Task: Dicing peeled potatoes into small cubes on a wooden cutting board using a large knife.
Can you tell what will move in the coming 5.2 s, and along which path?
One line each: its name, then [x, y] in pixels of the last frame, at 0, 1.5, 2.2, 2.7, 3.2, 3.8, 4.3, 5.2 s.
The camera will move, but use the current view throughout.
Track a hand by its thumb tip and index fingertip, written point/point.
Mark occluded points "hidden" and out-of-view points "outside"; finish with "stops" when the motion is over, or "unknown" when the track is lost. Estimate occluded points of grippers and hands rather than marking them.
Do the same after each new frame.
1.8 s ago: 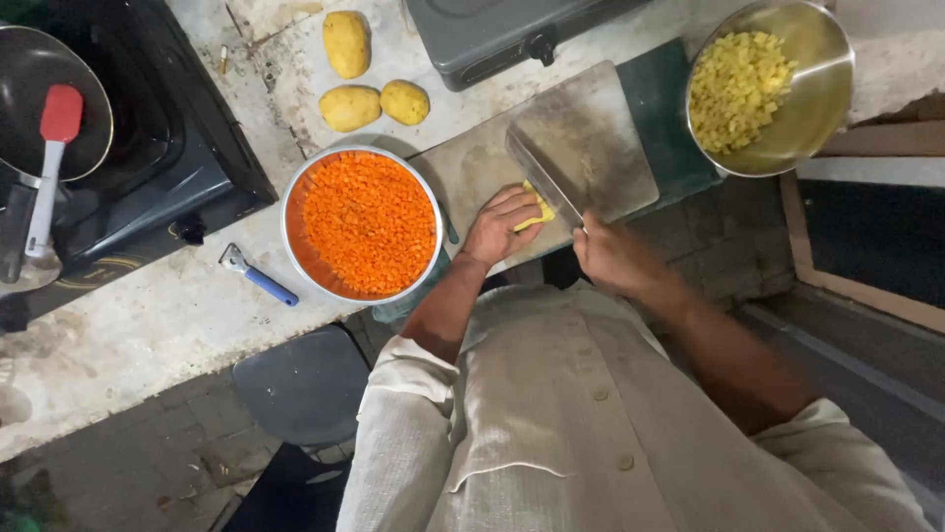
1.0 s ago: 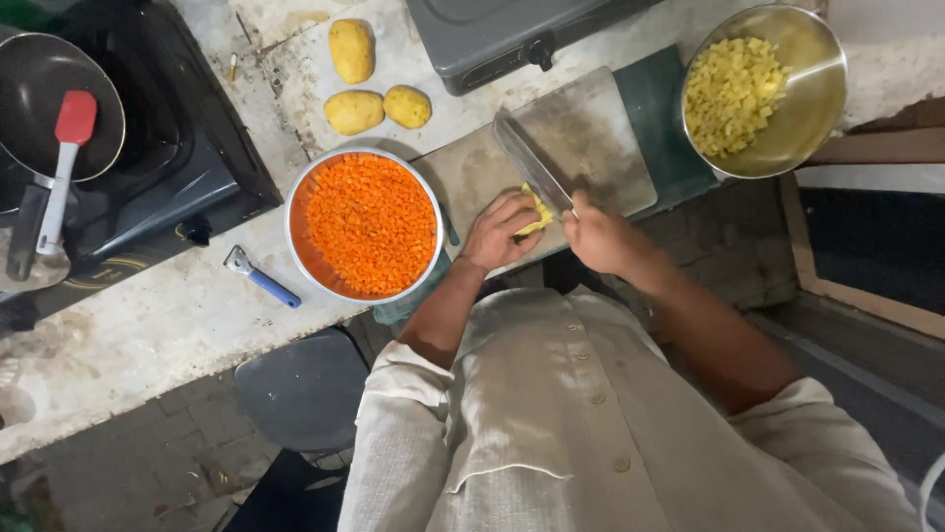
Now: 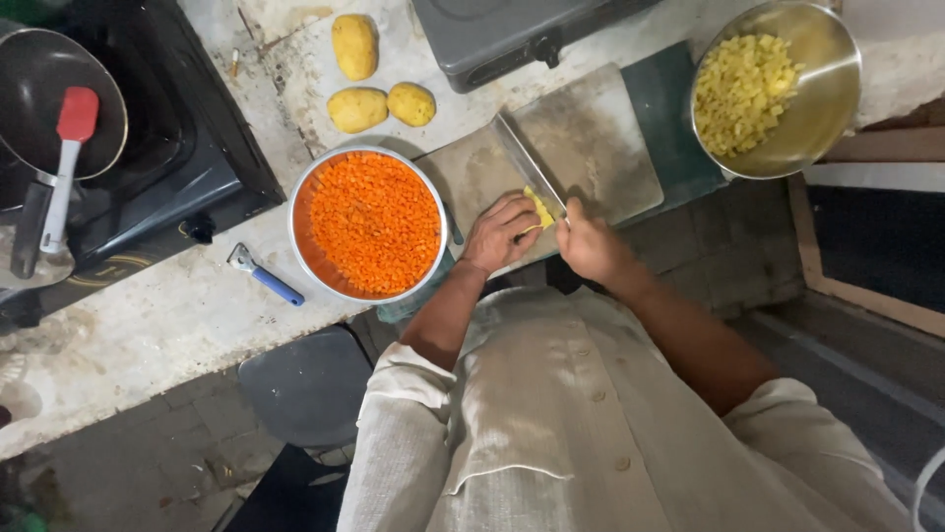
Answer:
large steel cleaver: [534, 168] [538, 179] [532, 183] [532, 182] [535, 194] [538, 195] [526, 170] [530, 188]
right hand: [561, 225]/[570, 213] [568, 233]/[579, 229] [554, 241]/[567, 231] [559, 237]/[575, 228] [555, 254]/[572, 242] [568, 253]/[572, 258] [554, 225]/[562, 216] [557, 248]/[573, 224]

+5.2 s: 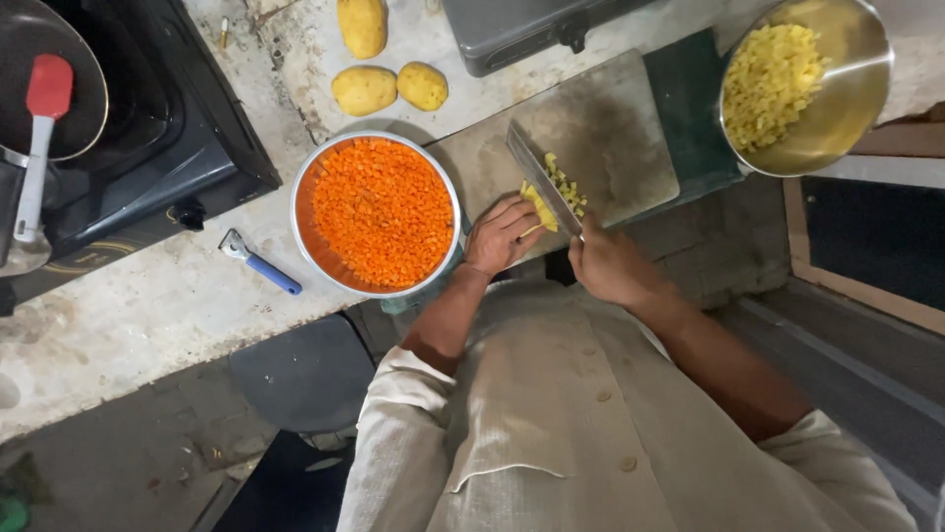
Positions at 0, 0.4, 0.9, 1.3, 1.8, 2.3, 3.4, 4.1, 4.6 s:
large steel cleaver: [548, 182] [545, 190] [537, 165] [545, 187] [538, 184] [539, 175] [535, 169] [534, 189] [529, 175]
right hand: [575, 246]/[590, 220] [572, 249]/[582, 254] [563, 219]/[574, 218] [571, 251]/[586, 241] [565, 243]/[574, 248] [565, 229]/[575, 228] [561, 226]/[572, 214] [559, 250]/[572, 243] [553, 236]/[566, 224]

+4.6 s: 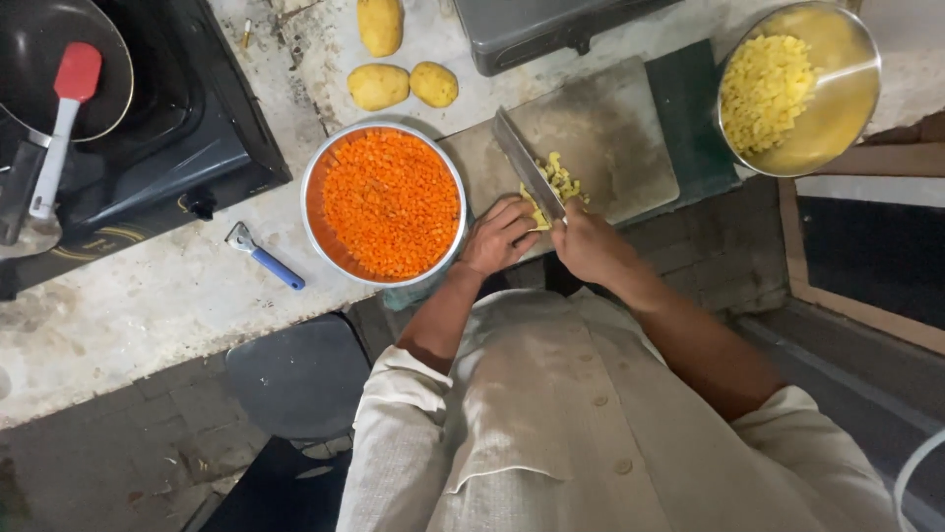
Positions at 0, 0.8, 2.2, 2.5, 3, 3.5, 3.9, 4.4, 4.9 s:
large steel cleaver: [533, 170] [530, 184] [526, 174] [532, 188] [525, 188] [526, 184] [522, 192] [518, 172] [522, 196]
right hand: [555, 229]/[568, 219] [553, 246]/[564, 239] [547, 232]/[563, 219] [555, 251]/[566, 240] [545, 248]/[557, 241] [551, 242]/[564, 232] [541, 253]/[554, 249] [541, 228]/[552, 216] [547, 255]/[557, 247]

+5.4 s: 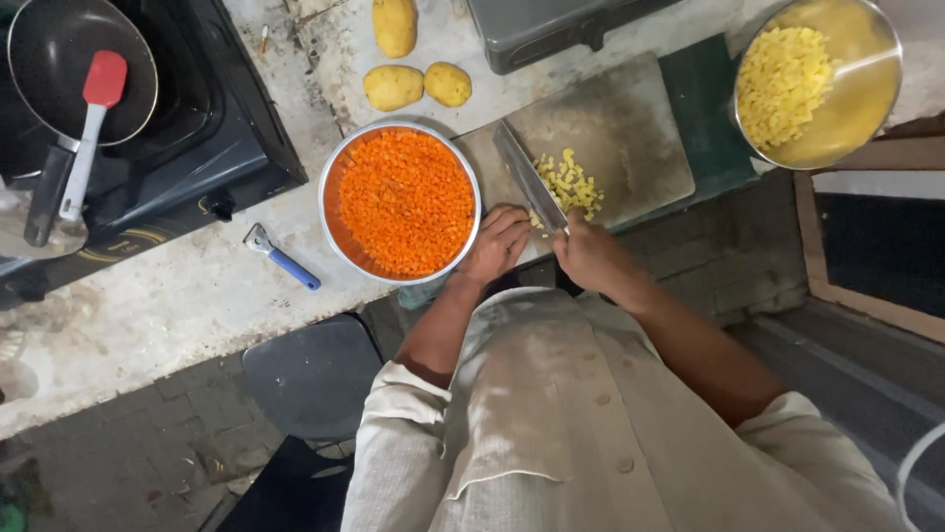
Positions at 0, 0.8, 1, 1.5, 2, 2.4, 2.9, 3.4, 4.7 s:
large steel cleaver: [534, 180] [548, 184] [545, 180] [552, 190] [648, 226] [698, 189] [627, 197] [597, 186] [813, 135]
bunch of cut potato pieces: [565, 189] [561, 194] [568, 195] [576, 190] [563, 171] [578, 189] [573, 187] [586, 188] [817, 128]
left hand: [531, 230]/[532, 227] [534, 216]/[536, 210] [552, 233]/[553, 216] [635, 261]/[638, 205] [614, 225]/[613, 171] [590, 246]/[564, 152] [588, 230]/[545, 141] [608, 194]/[589, 147] [830, 131]/[834, 88]
right hand: [558, 239]/[572, 226] [583, 247]/[589, 227] [607, 247]/[610, 222] [615, 256]/[631, 247] [693, 290]/[708, 281] [714, 261]/[729, 247] [635, 248]/[631, 253] [586, 238]/[589, 243] [758, 222]/[749, 237]

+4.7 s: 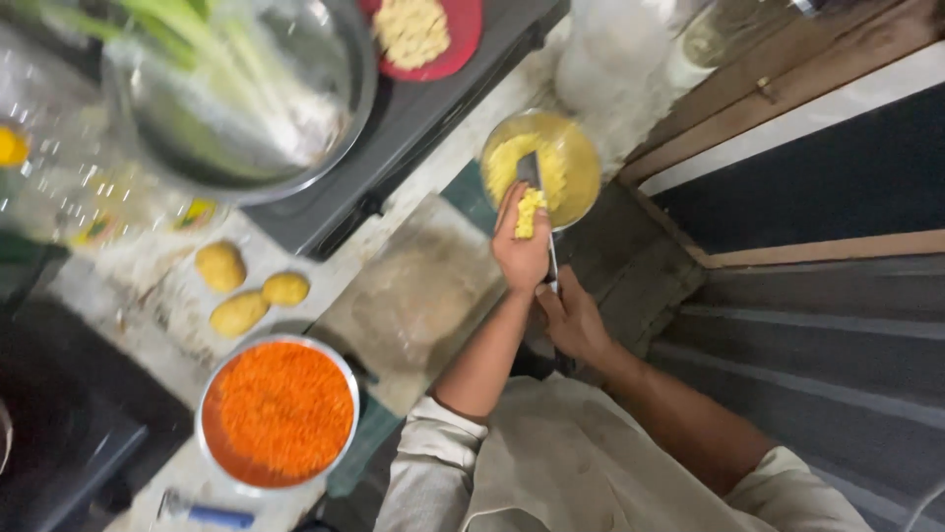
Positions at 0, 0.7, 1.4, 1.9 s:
large steel cleaver: [537, 211] [615, 238] [635, 194] [637, 194]
left hand: [542, 207]/[523, 183] [534, 113]/[554, 113] [544, 160]/[545, 155] [545, 163]/[534, 160]
right hand: [542, 285]/[548, 295] [648, 295]/[645, 301] [655, 264]/[661, 266] [650, 267]/[647, 263]

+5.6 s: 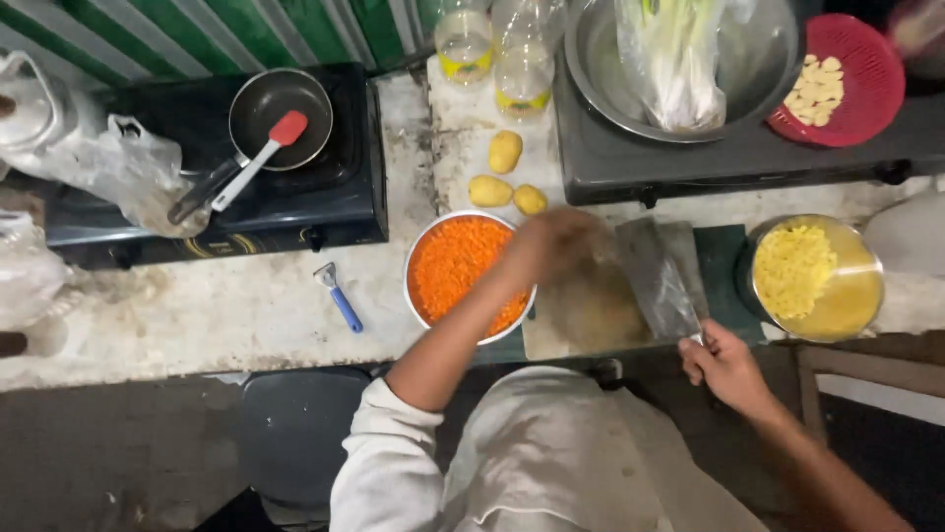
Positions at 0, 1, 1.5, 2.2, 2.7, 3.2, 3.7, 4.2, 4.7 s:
large steel cleaver: [663, 287] [671, 286] [661, 294] [671, 318] [644, 302] [634, 285] [673, 315] [637, 302] [646, 294]
small round peeled potato: [529, 199] [620, 277] [635, 301] stops
left hand: [585, 245]/[586, 240] [629, 292]/[615, 256] [644, 317]/[640, 296] stops
right hand: [682, 341]/[688, 350] [700, 328]/[698, 317] [699, 337]/[691, 320] [718, 365]/[711, 353] [684, 347]/[689, 345] [669, 320]/[672, 312] [717, 361]/[722, 365] [674, 348]/[677, 336] [683, 335]/[685, 323]

